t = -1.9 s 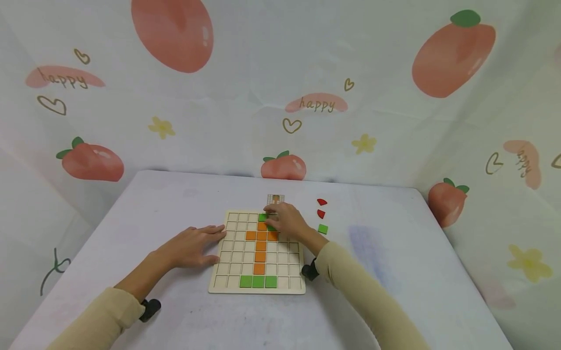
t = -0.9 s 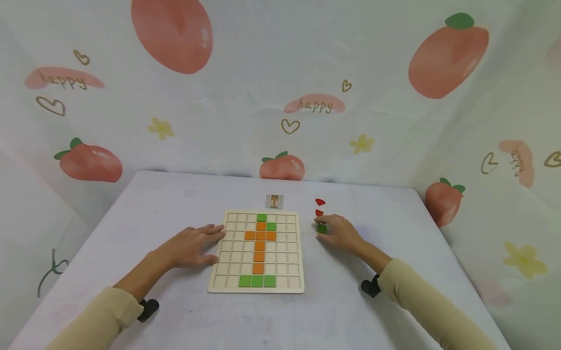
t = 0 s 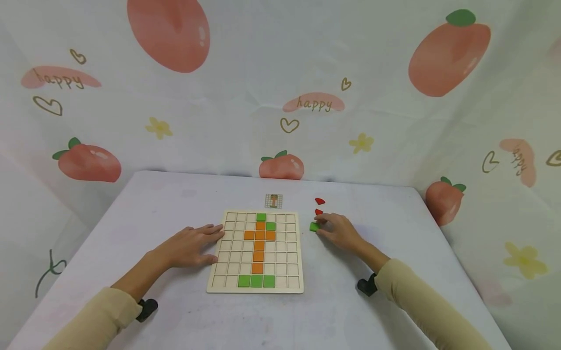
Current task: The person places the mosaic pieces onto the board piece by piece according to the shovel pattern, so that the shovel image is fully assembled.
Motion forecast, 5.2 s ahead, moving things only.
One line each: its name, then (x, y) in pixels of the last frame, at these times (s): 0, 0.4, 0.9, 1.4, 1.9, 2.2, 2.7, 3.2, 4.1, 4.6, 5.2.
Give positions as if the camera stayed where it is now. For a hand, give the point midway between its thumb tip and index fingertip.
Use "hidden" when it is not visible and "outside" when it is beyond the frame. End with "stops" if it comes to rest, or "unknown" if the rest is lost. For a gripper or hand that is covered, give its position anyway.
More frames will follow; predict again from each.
green square tile: (314, 227) (295, 222) (272, 221) (255, 222) (251, 224) stops
right hand: (313, 227) (294, 222) (270, 222) (252, 223) (248, 225) (248, 224) (247, 226) (246, 226) (305, 212) (317, 212) (310, 211)

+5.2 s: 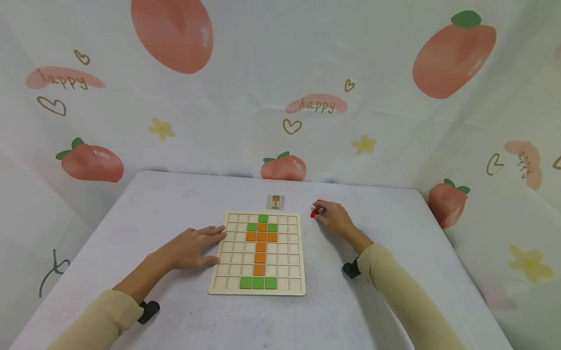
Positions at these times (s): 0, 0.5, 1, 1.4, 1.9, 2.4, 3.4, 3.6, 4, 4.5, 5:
red quarter-circle tile: (315, 213) (305, 211) (277, 209) (260, 214) (254, 217) stops
right hand: (312, 213) (302, 210) (274, 209) (256, 213) (249, 215) (250, 216) (297, 207) (312, 204) (323, 204) (320, 205) (316, 206)

